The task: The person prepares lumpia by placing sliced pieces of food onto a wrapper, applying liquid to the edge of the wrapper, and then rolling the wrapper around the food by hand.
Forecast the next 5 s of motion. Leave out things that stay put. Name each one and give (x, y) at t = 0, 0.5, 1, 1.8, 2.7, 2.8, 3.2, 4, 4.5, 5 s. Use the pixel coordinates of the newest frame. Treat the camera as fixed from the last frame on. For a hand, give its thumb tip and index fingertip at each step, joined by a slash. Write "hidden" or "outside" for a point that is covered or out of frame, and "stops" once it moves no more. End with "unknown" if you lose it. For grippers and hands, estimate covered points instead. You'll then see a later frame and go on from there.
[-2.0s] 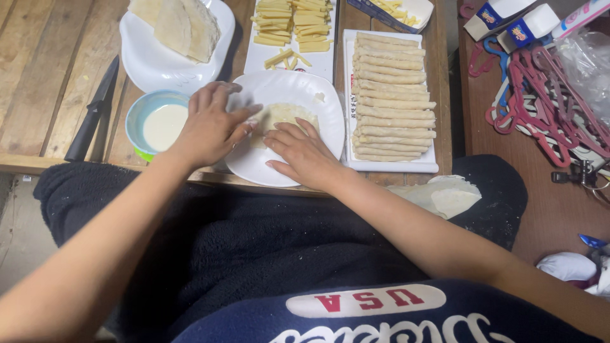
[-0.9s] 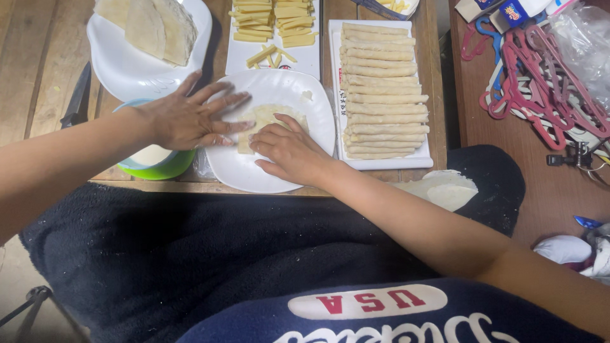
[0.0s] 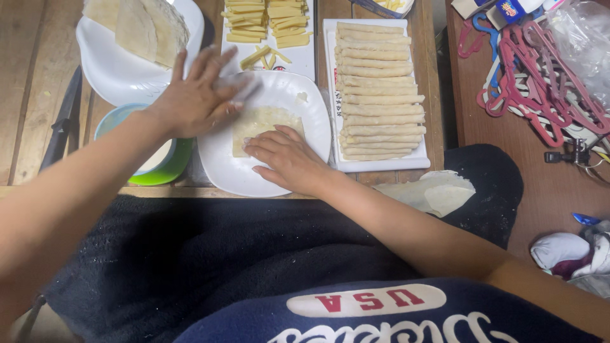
lumpia wrapper with cheese filling: (265, 126) (265, 126) (265, 126) (265, 126) (265, 126) (265, 126) (265, 126) (261, 147) (246, 150) (249, 138)
left hand: (240, 106)/(252, 74) (153, 143)/(139, 157) (271, 137)/(273, 112) (279, 132)/(277, 103) (279, 141)/(288, 117) (278, 140)/(286, 114) (266, 138)/(270, 117) (210, 151)/(221, 112) (227, 157)/(243, 118) (223, 137)/(217, 85)
right hand: (258, 172)/(247, 150) (280, 159)/(277, 140) (293, 160)/(298, 135) (294, 159)/(299, 134) (295, 160)/(299, 139) (295, 160)/(298, 139) (296, 159)/(299, 139) (309, 145)/(300, 139) (298, 139)/(297, 133) (297, 116)/(295, 114)

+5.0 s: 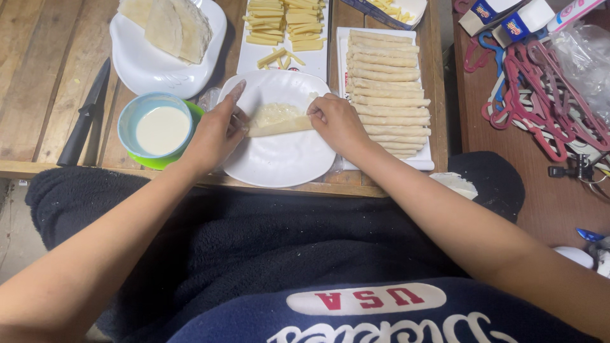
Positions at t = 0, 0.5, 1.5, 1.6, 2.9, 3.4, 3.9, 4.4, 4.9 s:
left hand: (243, 132)/(242, 82) (241, 133)/(226, 79) (246, 143)/(256, 96) (246, 143)/(255, 95) (249, 137)/(245, 83) (247, 129)/(241, 82) (259, 134)/(262, 123) (264, 135)/(266, 124) (267, 128)/(268, 125)
right hand: (313, 116)/(312, 114) (317, 127)/(312, 121) (312, 128)/(311, 122) (312, 123)/(313, 118) (308, 128)/(306, 122) (306, 124)/(303, 123) (296, 131)/(294, 122) (293, 132)/(290, 122) (294, 125)/(288, 114)

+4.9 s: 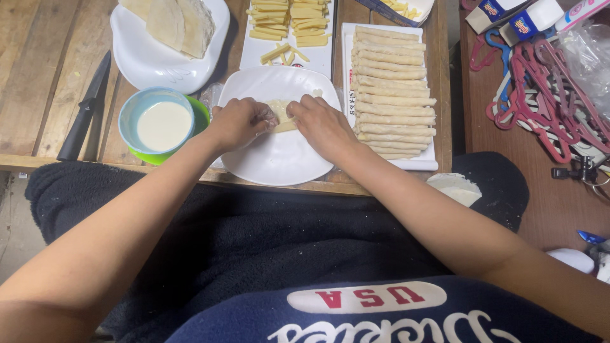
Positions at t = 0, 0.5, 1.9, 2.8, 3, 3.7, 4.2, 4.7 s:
lumpia wrapper with cheese filling: (281, 119) (280, 116) (281, 115) (282, 115) (282, 114) (284, 111) stops
left hand: (270, 126)/(271, 123) (262, 134)/(266, 124) (259, 125)/(267, 125) (258, 121)/(268, 118) (255, 124)/(269, 119) (251, 120)/(258, 112) (251, 118)/(257, 109) (250, 114)/(255, 107)
right hand: (298, 123)/(292, 112) (297, 131)/(294, 122) (301, 125)/(296, 119) (306, 125)/(296, 118) (305, 120)/(298, 115) (310, 116)/(303, 103) (309, 115)/(304, 106) (312, 116)/(307, 99)

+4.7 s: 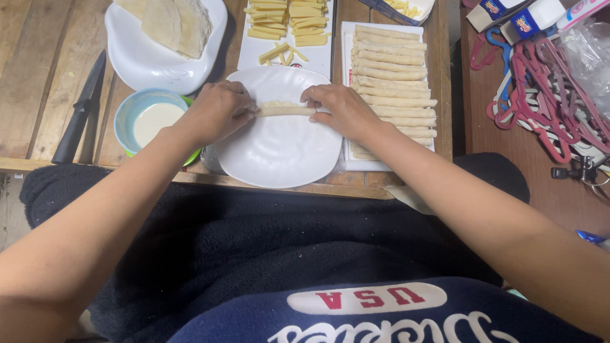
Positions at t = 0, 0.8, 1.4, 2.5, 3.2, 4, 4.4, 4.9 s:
lumpia wrapper with cheese filling: (285, 110) (284, 109) (284, 107) (286, 101) (283, 93) (276, 109) (285, 124) (281, 144)
left hand: (248, 117)/(253, 110) (252, 117)/(257, 106) (253, 113)/(259, 104) (256, 111)/(262, 95) (249, 101)/(257, 87) (238, 110)/(252, 114) (249, 131)/(257, 125) (258, 154)/(255, 145)
right hand: (311, 118)/(305, 101) (312, 113)/(306, 103) (312, 113)/(308, 104) (311, 110)/(304, 88) (310, 93)/(303, 82) (321, 97)/(308, 93) (325, 115)/(313, 105) (311, 119)/(320, 115)

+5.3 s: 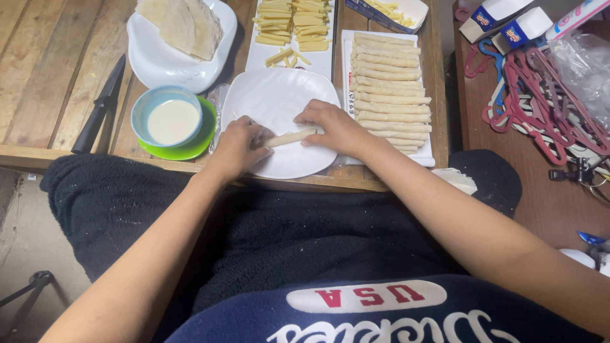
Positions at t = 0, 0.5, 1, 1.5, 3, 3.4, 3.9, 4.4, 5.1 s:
lumpia wrapper with cheese filling: (289, 138) (287, 140) (287, 140) (287, 141) (285, 137) (292, 124) (393, 81) (400, 57) (398, 39)
left hand: (268, 151)/(270, 138) (274, 145)/(274, 139) (280, 147)/(281, 137) (278, 148)/(278, 139) (256, 148)/(258, 132) (261, 129)/(264, 113) (360, 78)/(361, 71) (373, 49)/(369, 48) (373, 75)/(373, 66)
right hand: (306, 145)/(298, 124) (296, 142)/(296, 137) (297, 142)/(294, 135) (295, 145)/(292, 137) (313, 145)/(304, 114) (319, 127)/(317, 117) (427, 80)/(428, 70) (431, 57)/(432, 55) (486, 84)/(477, 81)

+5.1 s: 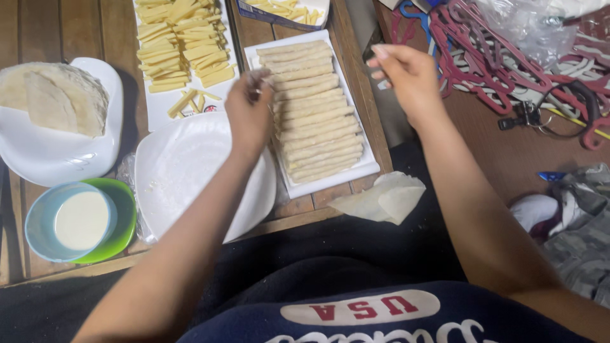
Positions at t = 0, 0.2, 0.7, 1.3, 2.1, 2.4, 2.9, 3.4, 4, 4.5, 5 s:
thin pale lumpia wrapper: (383, 199) (383, 199) (405, 191) (385, 186) (220, 157) (171, 121) (190, 142) (200, 135) stops
small bunch of yellow cheese strips: (182, 103) (182, 103) (182, 103) (182, 103) (182, 103) (182, 103) (182, 103) (182, 103) (192, 64) (213, 114) (219, 139)
left hand: (268, 84)/(266, 75) (323, 142)/(321, 116) (383, 189)/(381, 143) (376, 184)/(362, 134) (201, 164)/(195, 138) (146, 136)/(128, 107) (165, 162)/(167, 136) (175, 151)/(174, 134) (183, 72)/(180, 56) (210, 128)/(206, 115) (213, 145)/(208, 134)
right hand: (382, 56)/(375, 53) (437, 94)/(429, 88) (409, 189)/(403, 171) (385, 165)/(388, 157) (268, 104)/(262, 98) (231, 92)/(229, 86) (255, 135)/(252, 132) (252, 136)/(261, 133) (228, 101)/(224, 102) (223, 113)/(222, 114) (230, 129)/(230, 132)

